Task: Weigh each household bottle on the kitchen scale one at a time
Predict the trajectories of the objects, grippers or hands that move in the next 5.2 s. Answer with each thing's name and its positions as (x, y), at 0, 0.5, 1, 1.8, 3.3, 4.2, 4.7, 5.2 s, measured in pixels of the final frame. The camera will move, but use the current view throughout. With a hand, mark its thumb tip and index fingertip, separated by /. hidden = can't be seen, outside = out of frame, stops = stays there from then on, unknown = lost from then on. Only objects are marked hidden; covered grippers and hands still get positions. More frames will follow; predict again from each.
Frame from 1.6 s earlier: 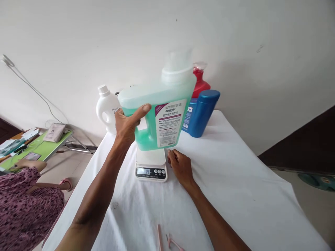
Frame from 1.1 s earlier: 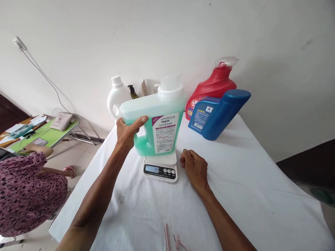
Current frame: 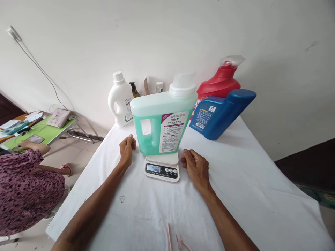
translucent jug of green liquid: (162, 123) (162, 123) (162, 123) (162, 123) (131, 103) (132, 111) (134, 108) (134, 108)
left hand: (131, 130)/(135, 142) (138, 135)/(136, 147) (139, 134)/(137, 147) (140, 134)/(137, 147) (125, 90)/(119, 103) (127, 98)/(118, 102) (221, 112)/(204, 94) (217, 116)/(203, 103)

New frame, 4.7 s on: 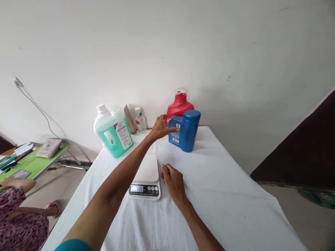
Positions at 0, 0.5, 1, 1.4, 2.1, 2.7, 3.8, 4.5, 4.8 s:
blue plastic bottle: (184, 131) (184, 131) (187, 134) (191, 135) (139, 149) stops
left hand: (181, 130)/(170, 117) (182, 133)/(172, 123) (187, 138)/(182, 129) (197, 137)/(184, 127) (140, 154)/(132, 142) (120, 148)/(129, 146) (122, 157)/(124, 163) (126, 159)/(125, 164) (126, 159)/(125, 164)

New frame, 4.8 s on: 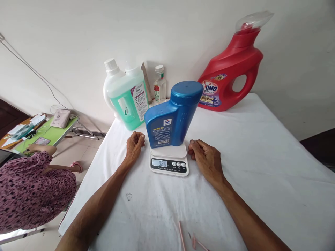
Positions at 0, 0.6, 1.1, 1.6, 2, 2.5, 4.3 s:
blue plastic bottle: (171, 119) (171, 119) (171, 121) (138, 119) (117, 124) (120, 125) (118, 125)
red detergent jug: (230, 75) (230, 75) (230, 75) (230, 75) (230, 75) (230, 75) (230, 82)
left hand: (145, 133)/(143, 138) (133, 123)/(138, 128) (171, 130)/(160, 119) (139, 124)/(131, 120) (118, 127)/(111, 125) (119, 130)/(104, 122) (240, 65)/(216, 91)

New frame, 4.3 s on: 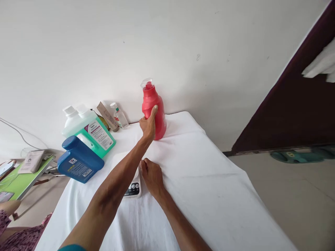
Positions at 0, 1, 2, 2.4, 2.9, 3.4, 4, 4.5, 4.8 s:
red detergent jug: (155, 114) (98, 149) (104, 149) stops
left hand: (151, 105)/(147, 121) (77, 147)/(80, 165) (80, 168)/(94, 170) (92, 169)/(97, 180) (99, 170)/(101, 178) (100, 170)/(102, 178) (100, 170)/(102, 178) (99, 170)/(102, 178) (82, 169)/(97, 167)
right hand: (143, 161)/(145, 171) (137, 160)/(142, 171) (137, 159)/(142, 171) (137, 161)/(142, 171) stops

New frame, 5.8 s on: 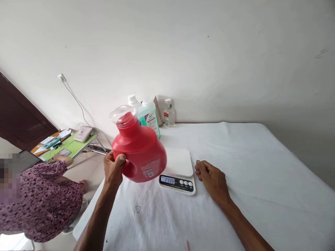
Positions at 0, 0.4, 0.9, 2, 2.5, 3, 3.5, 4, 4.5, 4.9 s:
red detergent jug: (138, 150) (128, 165) (125, 157) (125, 153) stops
small clear bottle with white cap: (169, 114) (169, 114) (169, 114) (169, 114) (174, 116) (181, 118) (179, 141) (176, 146) stops
left hand: (126, 152)/(116, 163) (116, 164)/(108, 174) (113, 156)/(108, 168) (155, 175)/(148, 187) (159, 178)/(152, 186) (157, 176)/(150, 185) (156, 176)/(150, 186) (156, 176)/(151, 186) (157, 183)/(148, 185) (157, 186)/(147, 185)
right hand: (195, 160)/(197, 172) (195, 160)/(197, 172) (194, 159)/(197, 173) (172, 123)/(181, 120) unknown

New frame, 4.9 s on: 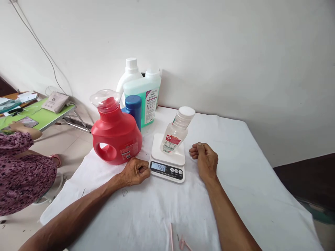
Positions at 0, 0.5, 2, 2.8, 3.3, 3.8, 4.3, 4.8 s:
small clear bottle with white cap: (176, 132) (176, 132) (176, 132) (175, 134) (208, 102) (205, 101) (202, 100) (202, 100)
right hand: (198, 140)/(193, 148) (197, 139)/(192, 147) (195, 139)/(192, 147) (160, 139)/(174, 128) (195, 106)/(212, 102) unknown

